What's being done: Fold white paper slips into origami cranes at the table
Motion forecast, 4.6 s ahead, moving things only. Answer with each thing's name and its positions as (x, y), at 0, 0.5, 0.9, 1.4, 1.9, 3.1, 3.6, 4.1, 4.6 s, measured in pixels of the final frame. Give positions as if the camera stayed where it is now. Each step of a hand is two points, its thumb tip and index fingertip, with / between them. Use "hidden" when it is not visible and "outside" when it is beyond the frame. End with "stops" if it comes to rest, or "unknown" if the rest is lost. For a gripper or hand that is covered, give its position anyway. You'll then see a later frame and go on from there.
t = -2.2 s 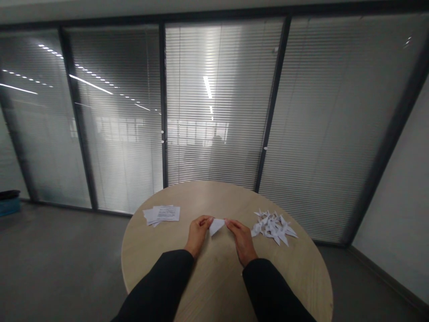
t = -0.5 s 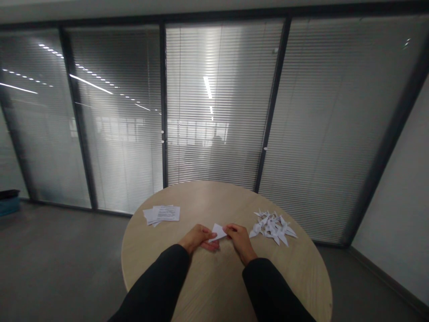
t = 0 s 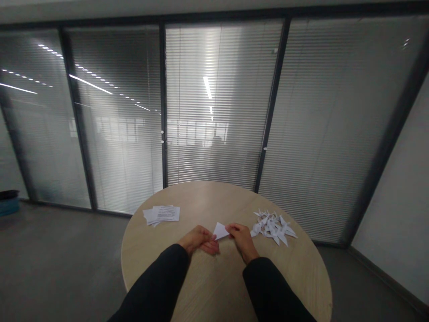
white paper slip: (220, 232) (220, 229) (216, 232) (217, 239) (221, 238) (227, 233) (236, 229) (220, 232) (225, 229)
left hand: (218, 237)/(217, 244) (217, 232)/(215, 238) (220, 228)/(220, 236) (222, 234)/(222, 243) (223, 232)/(223, 240) (224, 230)/(223, 241) (216, 222)/(218, 230) (217, 226)/(218, 228) (215, 223)/(215, 226)
right hand: (226, 226)/(225, 229) (226, 225)/(225, 228) (220, 227)/(220, 230) (217, 229)/(216, 230) (220, 226)/(220, 229) (227, 222)/(227, 227) (237, 219)/(235, 223) (222, 224)/(220, 226) (227, 221)/(226, 223)

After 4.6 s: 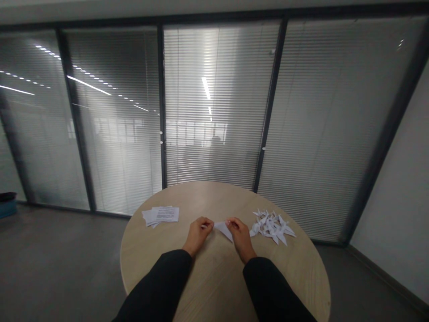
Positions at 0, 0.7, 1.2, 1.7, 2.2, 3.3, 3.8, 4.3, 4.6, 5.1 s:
white paper slip: (224, 229) (219, 235) (216, 228) (213, 224) (209, 222) (212, 220) (207, 223) (209, 226) (212, 231) (218, 225)
left hand: (213, 224)/(214, 226) (216, 225)/(216, 229) (212, 220)/(212, 224) (210, 219)/(209, 222) (206, 217)/(205, 220) (210, 219)/(214, 223) (204, 214)/(208, 221) (207, 215)/(207, 225) (211, 219)/(210, 229) (214, 226)/(215, 217)
right hand: (226, 221)/(225, 223) (219, 225)/(220, 230) (218, 227)/(220, 235) (218, 228)/(219, 238) (217, 230)/(217, 235) (223, 223)/(223, 233) (221, 228)/(224, 237) (220, 228)/(220, 223) (217, 231)/(215, 227) (222, 225)/(221, 219)

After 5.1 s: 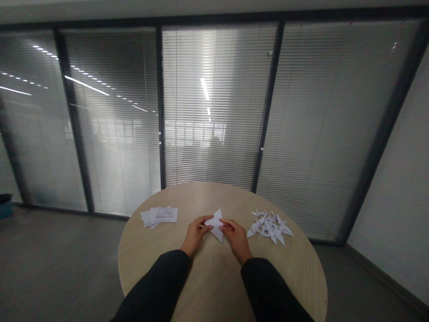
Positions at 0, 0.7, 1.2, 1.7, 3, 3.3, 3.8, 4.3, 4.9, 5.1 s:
white paper slip: (216, 225) (215, 227) (217, 234) (216, 233) (215, 236) (214, 236) (211, 226) (210, 222) (215, 224) (215, 228)
left hand: (213, 227)/(213, 217) (212, 222)/(212, 223) (214, 226)/(213, 226) (210, 220)/(208, 225) (214, 224)/(211, 228) (216, 227)/(213, 230) (212, 221)/(210, 224) (210, 221)/(206, 213) (216, 230)/(212, 219) (214, 222)/(215, 224)
right hand: (220, 225)/(220, 220) (220, 224)/(219, 224) (217, 226)/(214, 227) (217, 227)/(216, 229) (218, 228)/(218, 236) (217, 228)/(216, 235) (213, 233)/(214, 238) (219, 226)/(217, 233) (223, 222)/(223, 229) (226, 220)/(224, 227)

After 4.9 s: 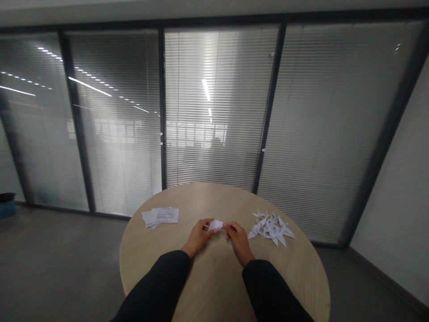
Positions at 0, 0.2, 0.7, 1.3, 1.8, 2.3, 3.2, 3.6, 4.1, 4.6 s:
left hand: (217, 231)/(214, 220) (215, 224)/(216, 225) (209, 217)/(213, 221) (206, 216)/(213, 221) (205, 215)/(213, 219) (204, 219)/(211, 219) (208, 223)/(209, 221) (210, 224)/(210, 221) (213, 224)/(217, 224) (218, 233)/(210, 217)
right hand: (224, 223)/(224, 231) (227, 222)/(225, 228) (218, 230)/(216, 229) (214, 234)/(214, 232) (221, 225)/(220, 228) (224, 223)/(224, 227) (223, 234)/(212, 227) (215, 236)/(214, 231) (223, 225)/(225, 224) (225, 224)/(228, 216)

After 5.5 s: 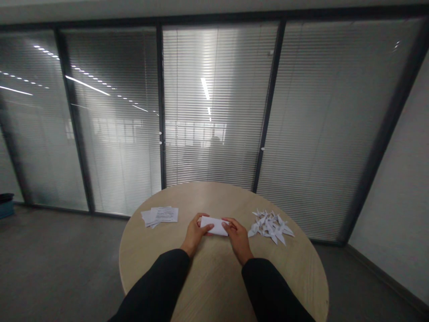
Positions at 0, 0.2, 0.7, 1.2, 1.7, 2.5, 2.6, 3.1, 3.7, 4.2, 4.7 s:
left hand: (215, 225)/(208, 217) (215, 224)/(208, 216) (214, 224)/(209, 215) (214, 224)/(208, 217) (213, 223)/(209, 217) (218, 235)/(209, 213) (217, 234)/(209, 214) (217, 233)/(210, 219) (216, 227)/(212, 226) (213, 223)/(210, 223) (209, 220)/(206, 219)

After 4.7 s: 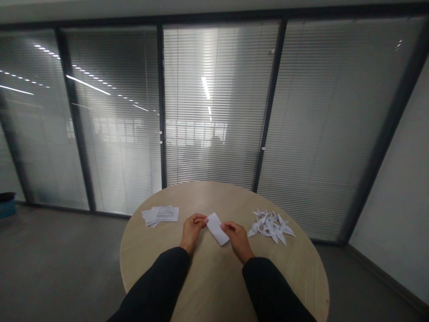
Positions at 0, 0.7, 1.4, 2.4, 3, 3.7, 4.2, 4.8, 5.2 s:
white paper slip: (217, 229) (216, 226) (217, 224) (218, 221) (217, 224) (215, 227) (213, 228) (211, 233) (209, 234)
left hand: (209, 219)/(206, 219) (215, 223)/(214, 232) (216, 226)/(214, 236) (217, 226)/(211, 241) (212, 221)/(213, 225) (213, 222)/(213, 225) (212, 221)/(211, 227) (209, 217)/(209, 224) (208, 216)/(207, 225)
right hand: (221, 224)/(220, 227) (221, 225)/(219, 226) (221, 224)/(220, 225) (223, 223)/(221, 224) (221, 224)/(220, 225) (219, 226)/(218, 228) (218, 228)/(217, 231) (216, 232)/(215, 236) (214, 234)/(215, 238)

